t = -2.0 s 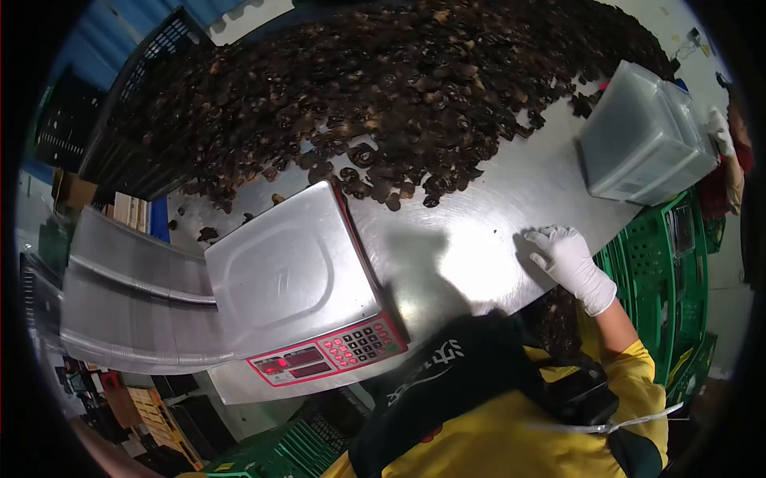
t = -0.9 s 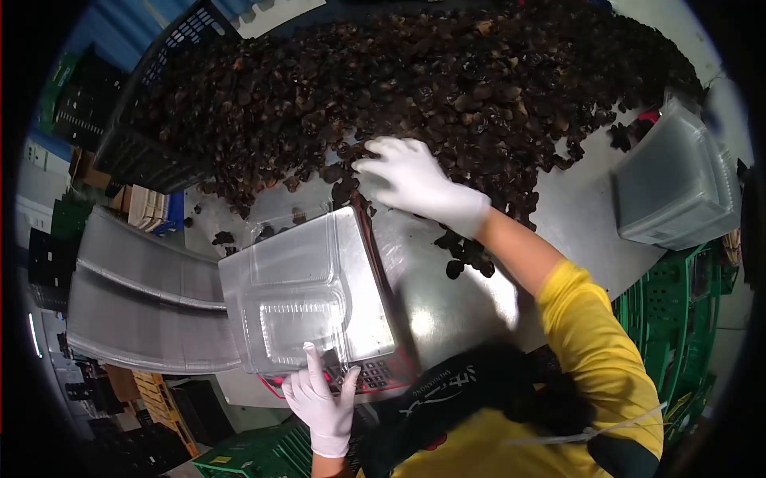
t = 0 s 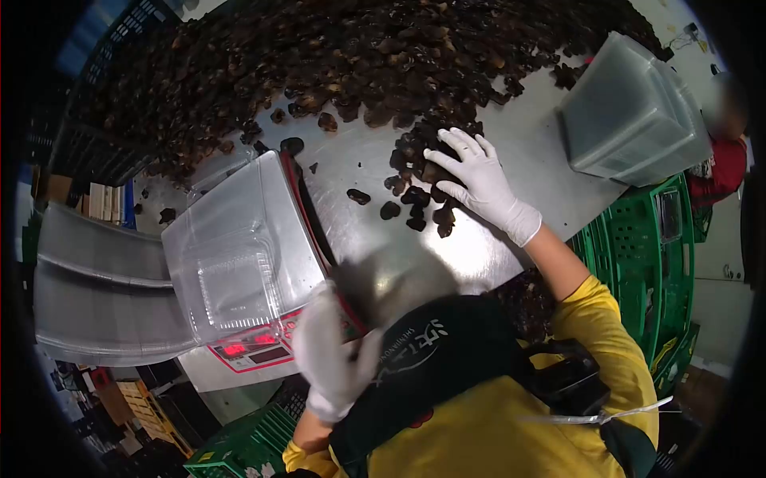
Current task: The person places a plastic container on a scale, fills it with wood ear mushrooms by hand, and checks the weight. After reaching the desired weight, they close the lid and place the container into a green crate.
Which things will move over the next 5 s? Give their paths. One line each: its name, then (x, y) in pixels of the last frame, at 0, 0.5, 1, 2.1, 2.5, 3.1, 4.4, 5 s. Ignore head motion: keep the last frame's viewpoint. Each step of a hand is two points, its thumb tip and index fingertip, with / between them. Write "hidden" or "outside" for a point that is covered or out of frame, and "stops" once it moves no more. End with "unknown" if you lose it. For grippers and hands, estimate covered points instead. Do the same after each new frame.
handful of wood ear mushrooms: hidden hidden (411, 250) (413, 245) (413, 245) (413, 245) (435, 245) (454, 247)
left hand: (378, 330)/(325, 288) (439, 265)/(396, 230) (444, 268)/(387, 232) unknown
right hand: (439, 186)/(429, 154) (474, 209)/(485, 168) (440, 233)/(438, 203) unknown

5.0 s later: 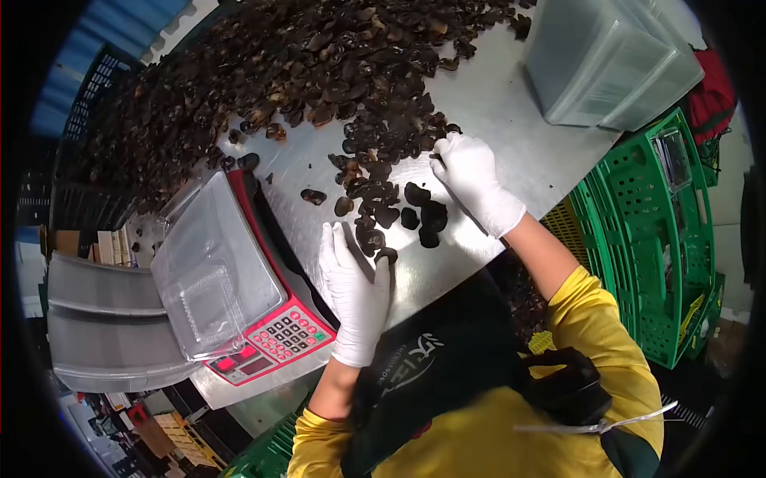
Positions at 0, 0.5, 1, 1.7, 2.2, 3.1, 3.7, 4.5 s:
left hand: (379, 259)/(344, 223) (365, 215)/(347, 215) (475, 292)/(476, 253) (364, 235)/(355, 213) (359, 222)/(347, 215) (340, 210)/(327, 209) (349, 210)/(348, 199) (394, 166)/(379, 155)
right hand: (442, 159)/(447, 158) (551, 222)/(546, 208) (515, 195)/(514, 181) (414, 199)/(413, 186) (419, 194)/(414, 169) (361, 180)/(345, 165) (447, 150)/(446, 134) (425, 155)/(430, 140)

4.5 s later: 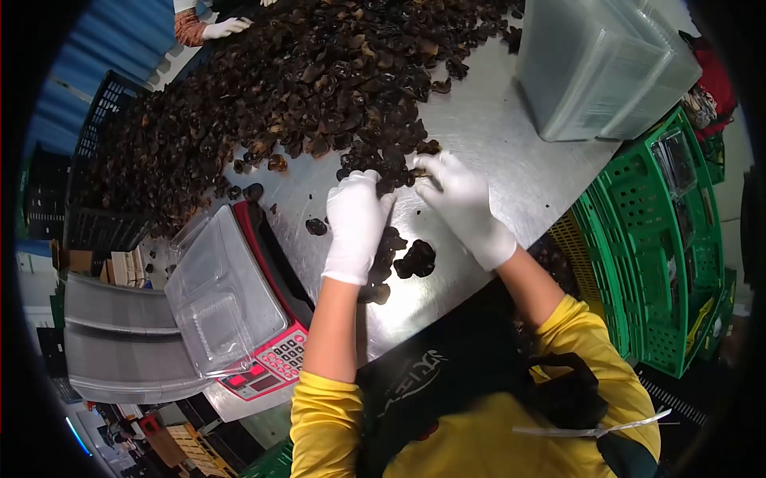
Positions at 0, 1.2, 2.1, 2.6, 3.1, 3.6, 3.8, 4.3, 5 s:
small dark wood ear mushroom: hidden hidden hidden hidden hidden (414, 200) (433, 213) stops
left hand: (389, 196)/(374, 185) (371, 192)/(362, 189) (355, 193)/(345, 190) (354, 220)/(346, 211) (386, 193)/(367, 185) (371, 190)/(358, 174) (367, 191)/(355, 178) (378, 179)/(368, 177) (367, 180)/(364, 172)
right hand: (417, 185)/(420, 169) (419, 187)/(416, 171) (538, 264)/(530, 261) (414, 186)/(405, 173) (532, 267)/(531, 256) (422, 192)/(433, 188) (424, 155)/(425, 149) (504, 219)/(498, 213) (482, 204)/(490, 206)

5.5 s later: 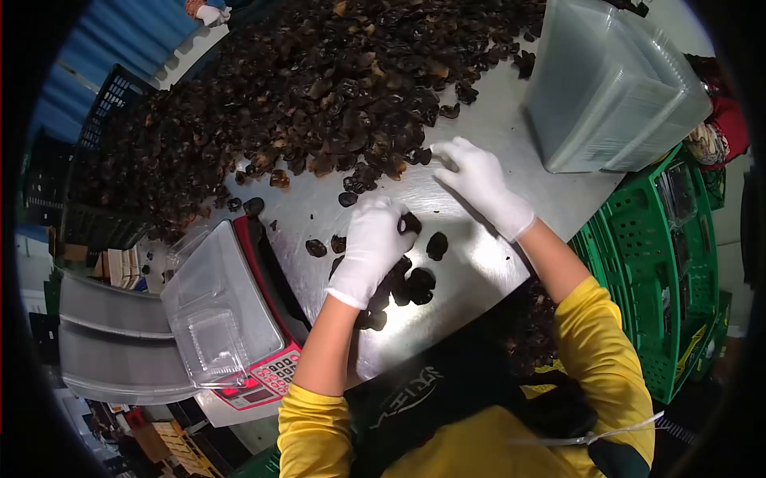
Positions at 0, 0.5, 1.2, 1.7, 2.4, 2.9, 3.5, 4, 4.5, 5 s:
handful of wood ear mushrooms: (399, 278) (399, 278) (399, 278) (399, 278) (399, 278) (399, 278) (399, 278) (390, 267) (383, 274) (377, 282)
light brown wood ear mushroom: hidden (394, 166) (412, 185) (409, 211) hidden hidden hidden hidden hidden hidden
left hand: (407, 234)/(401, 216) (354, 189)/(340, 175) (369, 179)/(352, 161) (349, 205)/(345, 195) (339, 226)/(347, 211) (369, 168)/(356, 170) (341, 236)/(349, 214) (375, 233)/(365, 210) (362, 255)/(346, 224) (384, 327)/(334, 292)
right hand: (438, 169)/(438, 154) (423, 203)/(429, 194) (427, 180)/(427, 188) (422, 209)/(421, 212) (387, 157)/(380, 139) (414, 170)/(406, 169) (388, 197)/(380, 189) (392, 206)/(381, 202) (473, 205)/(456, 190) (473, 257)/(469, 231)

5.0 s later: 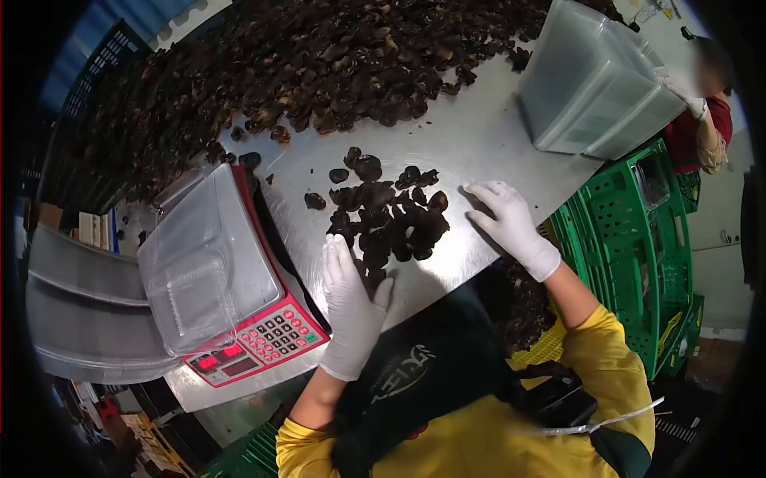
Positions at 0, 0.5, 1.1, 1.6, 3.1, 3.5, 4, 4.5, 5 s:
handful of wood ear mushrooms: (390, 222) (387, 221) (393, 202) (239, 250) (187, 304) stops
left hand: (387, 281)/(341, 237) (390, 262)/(322, 203) (391, 228)/(378, 184) (252, 272)/(215, 226) (364, 250)/(358, 237) (318, 192)/(311, 181) (384, 192)/(377, 181) (150, 303)/(139, 304) (183, 314)/(140, 291)
right hand: (473, 215)/(470, 190) (430, 270)/(429, 183) (406, 227)/(396, 177) (273, 267)/(233, 203) (401, 209)/(387, 159) (383, 164)/(375, 149) (370, 148)/(361, 130) (202, 234)/(184, 220) (185, 300)/(167, 272)

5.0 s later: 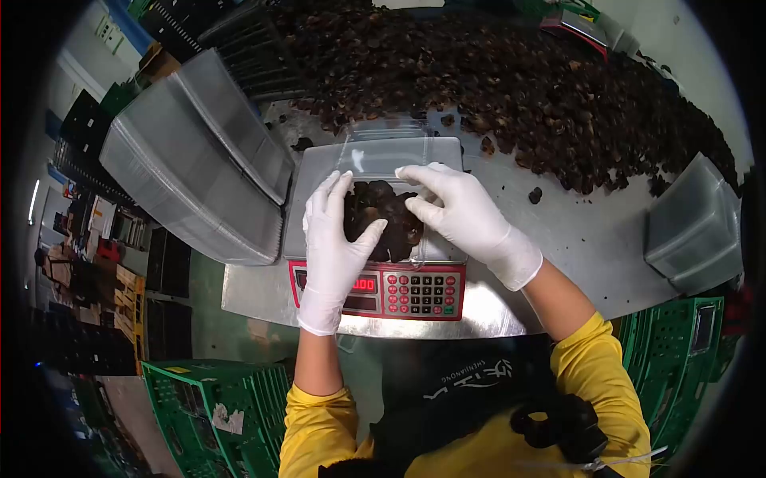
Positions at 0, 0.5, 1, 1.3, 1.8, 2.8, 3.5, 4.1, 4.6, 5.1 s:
left hand: (376, 223)/(348, 176) (285, 234)/(280, 220) (304, 244)/(296, 221) (383, 235)/(386, 208) (386, 239)/(379, 233) (370, 245)/(385, 239) (262, 238)/(265, 224) (311, 139)/(324, 146) (321, 236)/(296, 211) (335, 268)/(321, 235)
right hand: (411, 213)/(402, 181) (456, 210)/(454, 197) (435, 205)/(430, 196) (422, 208)/(422, 201) (408, 226)/(416, 206) (399, 206)/(400, 197) (588, 373)/(591, 360) (417, 269)/(396, 238) (458, 234)/(452, 224) (444, 243)/(444, 231)

